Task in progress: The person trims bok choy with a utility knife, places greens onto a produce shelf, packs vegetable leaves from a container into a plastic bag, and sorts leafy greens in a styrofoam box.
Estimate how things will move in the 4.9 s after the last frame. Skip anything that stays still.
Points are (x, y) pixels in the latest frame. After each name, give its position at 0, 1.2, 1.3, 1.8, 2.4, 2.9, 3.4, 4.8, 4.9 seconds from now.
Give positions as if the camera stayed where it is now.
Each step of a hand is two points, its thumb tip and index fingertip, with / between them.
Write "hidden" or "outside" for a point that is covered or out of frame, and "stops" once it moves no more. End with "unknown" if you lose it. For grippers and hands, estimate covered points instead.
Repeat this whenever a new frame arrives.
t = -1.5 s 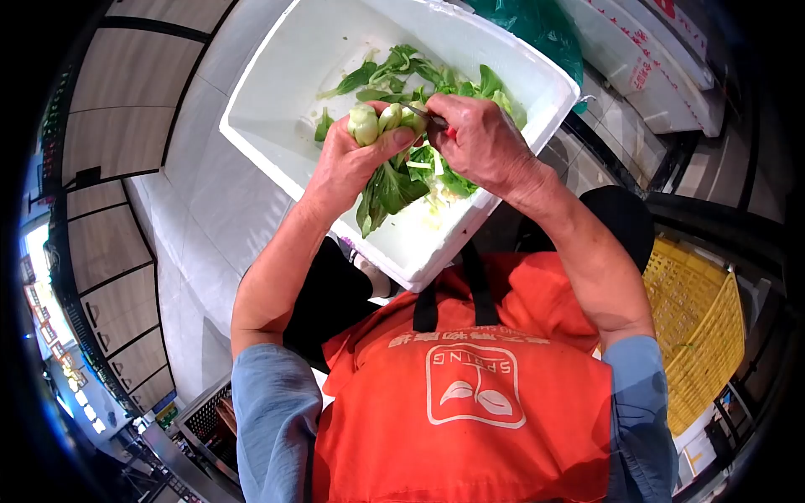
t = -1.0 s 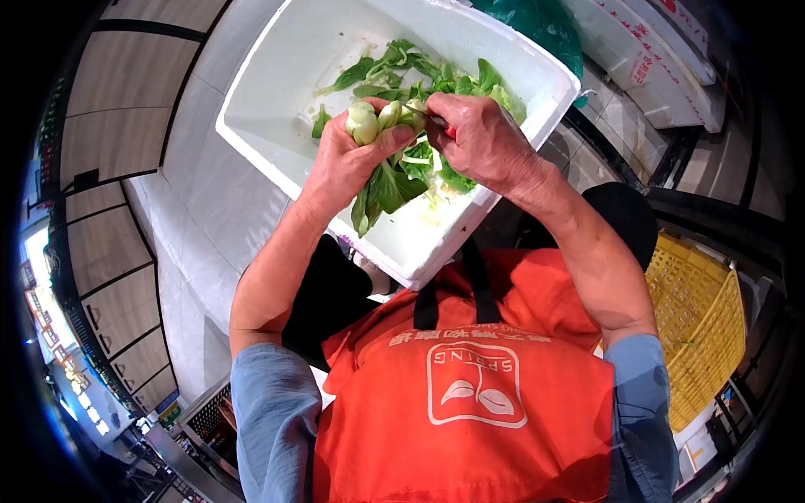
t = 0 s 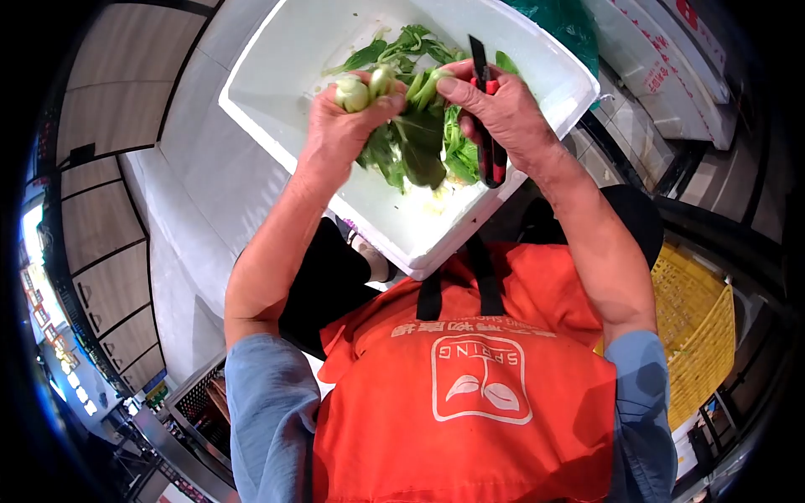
red and black utility knife: (487, 119) (484, 116) (477, 117) (472, 92) (331, 215) (486, 182) hidden hidden hidden
bunch of bok choy: (398, 116) (416, 125) (418, 124) (425, 113) (288, 156) (234, 84) hidden hidden hidden
left hand: (397, 95)/(394, 81) (442, 123)/(431, 101) (447, 125)/(431, 89) (430, 126)/(386, 54) (294, 106)/(359, 101) (258, 73)/(257, 70) unknown
right hand: (444, 83)/(443, 82) (428, 105)/(439, 91) (423, 117)/(430, 79) (423, 116)/(438, 87) (338, 233)/(266, 243) (433, 178)/(439, 176) (456, 161)/(458, 156) (478, 169)/(477, 158) (467, 166)/(472, 155)

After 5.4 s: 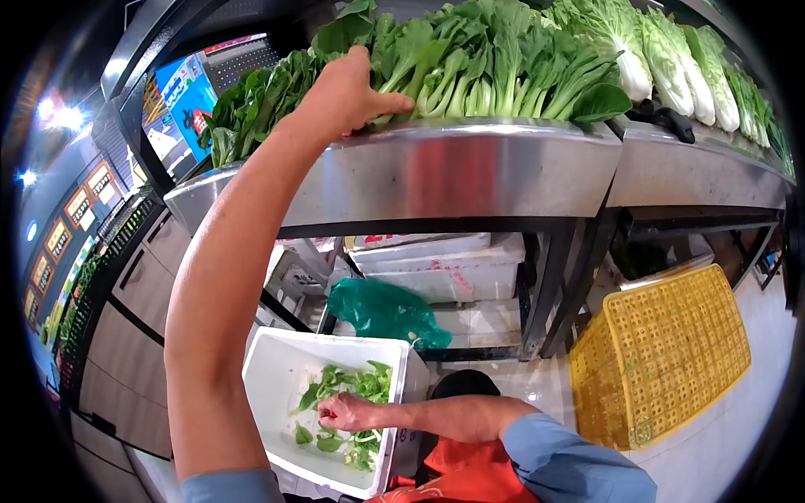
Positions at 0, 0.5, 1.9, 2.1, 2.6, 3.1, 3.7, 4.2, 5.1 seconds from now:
red and black utility knife: hidden hidden (355, 409) (351, 413) (337, 403) stops
left hand: (411, 107)/(364, 80) (411, 110)/(374, 75) (270, 360)/(262, 363) (281, 416)/(276, 420) (380, 405)/(361, 393) (378, 424)/(369, 409) (367, 415)/(369, 415) (326, 406)/(315, 400) (365, 401)/(346, 389)
right hand: (324, 421)/(330, 417) (326, 424)/(332, 422) (330, 407)/(336, 411) (330, 404)/(335, 411) (330, 397)/(333, 405) (335, 398)/(341, 407) stops

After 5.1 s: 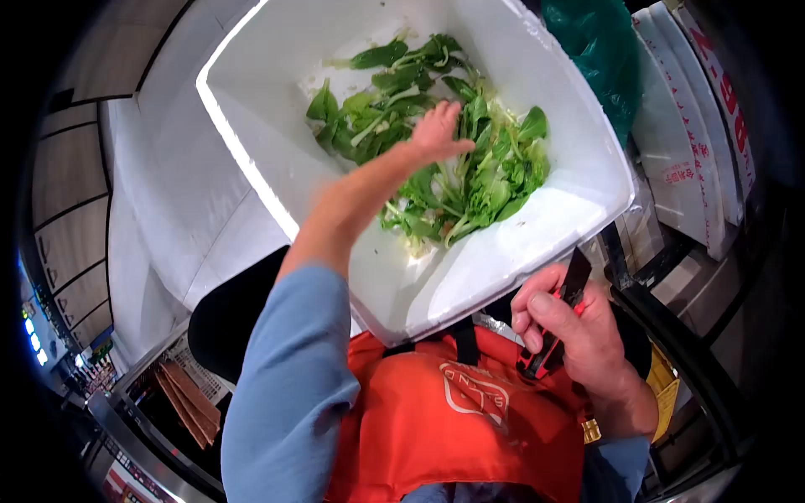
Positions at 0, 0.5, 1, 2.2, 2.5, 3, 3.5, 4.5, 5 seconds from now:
red and black utility knife: (557, 317) (556, 316) (556, 303) (550, 245) (545, 278) (524, 238) (499, 229) (539, 251) (534, 260)
slender bok choy: hidden hidden (399, 68) (447, 176) (472, 233) (438, 253) (452, 231) (415, 259) (427, 258)
pile of loose green leaves: (440, 145) (443, 141) (447, 151) (459, 379) stops
left hand: (467, 143)/(454, 100) (474, 185)/(469, 168) (408, 71)/(402, 57) (474, 212)/(479, 211) (471, 264)/(481, 247) (447, 228)/(453, 201) (473, 253)/(456, 228) (426, 208)/(445, 202) (452, 233)/(463, 236)
right hand: (537, 296)/(520, 304) (535, 292)/(516, 301) (524, 290)/(511, 298) (504, 236)/(517, 221) (504, 236)/(507, 242) (496, 227)/(507, 223) (490, 233)/(497, 222) (501, 206)/(497, 210) (484, 240)/(479, 222)

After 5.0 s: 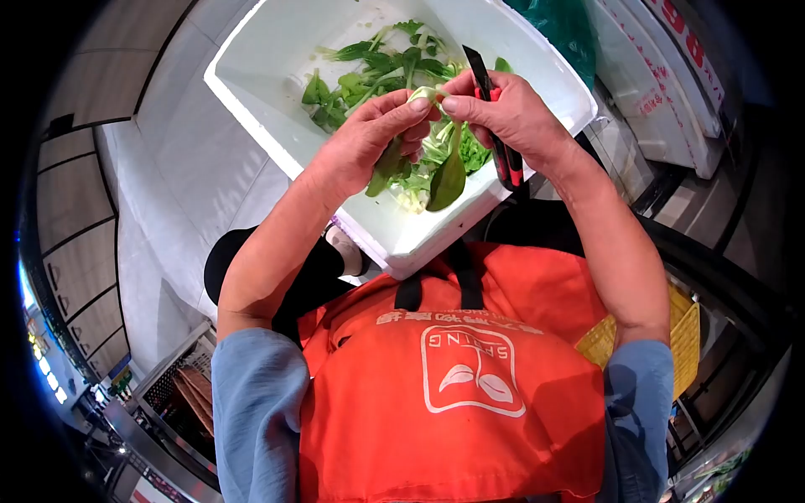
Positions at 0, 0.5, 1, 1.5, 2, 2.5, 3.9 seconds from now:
red and black utility knife: (496, 119) (505, 104) (485, 116) (568, 96) (563, 96) (567, 91) (575, 92)
slender bok choy: (409, 132) (323, 104) (442, 148) (492, 62) (492, 69) (497, 65) (509, 61)
pile of loose green leaves: (409, 113) (409, 113) (409, 113) (420, 115) (420, 121) (418, 114) (426, 120)
left hand: (423, 103)/(435, 114) (333, 66)/(341, 65) (466, 166)/(461, 152) (376, 73)/(353, 59) (403, 76)/(399, 62) (469, 174)/(469, 168) (397, 94)/(371, 88)
right hand: (448, 103)/(446, 103) (453, 78)/(460, 79) (454, 123)/(462, 126) (544, 53)/(548, 58) (543, 57)/(545, 61) (548, 53)/(551, 58) (561, 51)/(561, 54)

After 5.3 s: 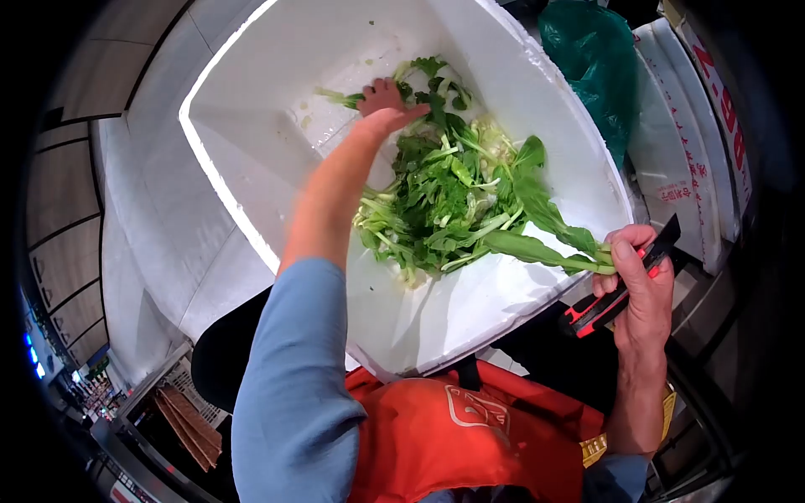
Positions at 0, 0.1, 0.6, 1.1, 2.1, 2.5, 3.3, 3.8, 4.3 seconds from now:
red and black utility knife: (621, 280) (618, 281) (624, 288) (617, 279) (629, 297) (599, 331) (532, 317) (521, 303) (569, 351)
slender bok choy: (551, 239) (546, 239) (547, 249) (541, 249) (553, 259) (510, 343) (479, 341) (499, 350) (472, 339)
small bok choy: (435, 78) (435, 78) (435, 78) (455, 81) (503, 144) (518, 281) (472, 359) (482, 370) (458, 365)
pile of loose green leaves: (440, 191) (443, 191) (451, 194) (444, 225) stops
left hand: (424, 109)/(387, 82) (450, 112)/(411, 90) (503, 241)/(503, 225) (473, 105)/(456, 73) (507, 128)/(509, 135) (539, 257)/(538, 239) (490, 355)/(483, 313) (498, 366)/(495, 332) (490, 374)/(480, 309)
right hand: (621, 241)/(618, 239) (616, 242)/(614, 240) (619, 249)/(616, 249) (612, 244)/(606, 246) (619, 260)/(617, 254) (567, 321)/(566, 318) (514, 316)/(528, 312) (520, 306)/(523, 302) (563, 330)/(534, 293)

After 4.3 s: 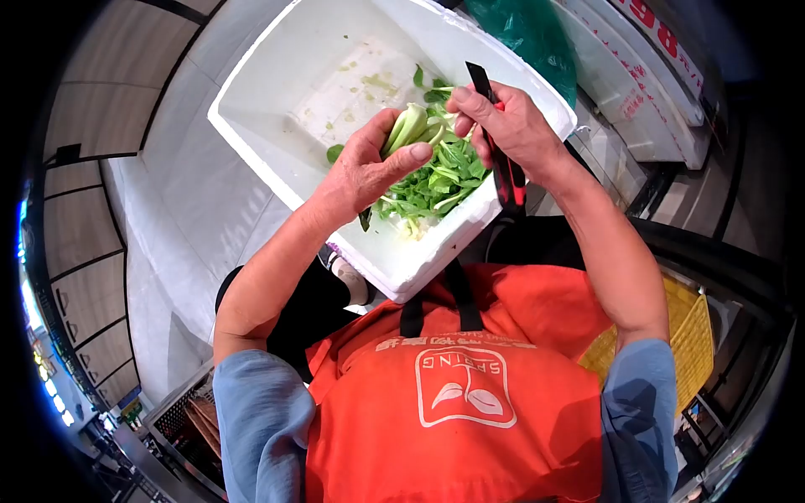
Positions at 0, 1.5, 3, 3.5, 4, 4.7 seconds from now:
red and black utility knife: (498, 138) hidden hidden (577, 154) (523, 122) (582, 166)
pile of loose green leaves: (431, 179) (431, 179) (431, 179) (431, 179) (436, 157) (492, 204)
right hand: (459, 93)/(456, 111) (502, 166)/(518, 160) (508, 159)/(511, 143) (551, 95)/(544, 105) (496, 85)/(494, 98) (603, 91)/(584, 115)

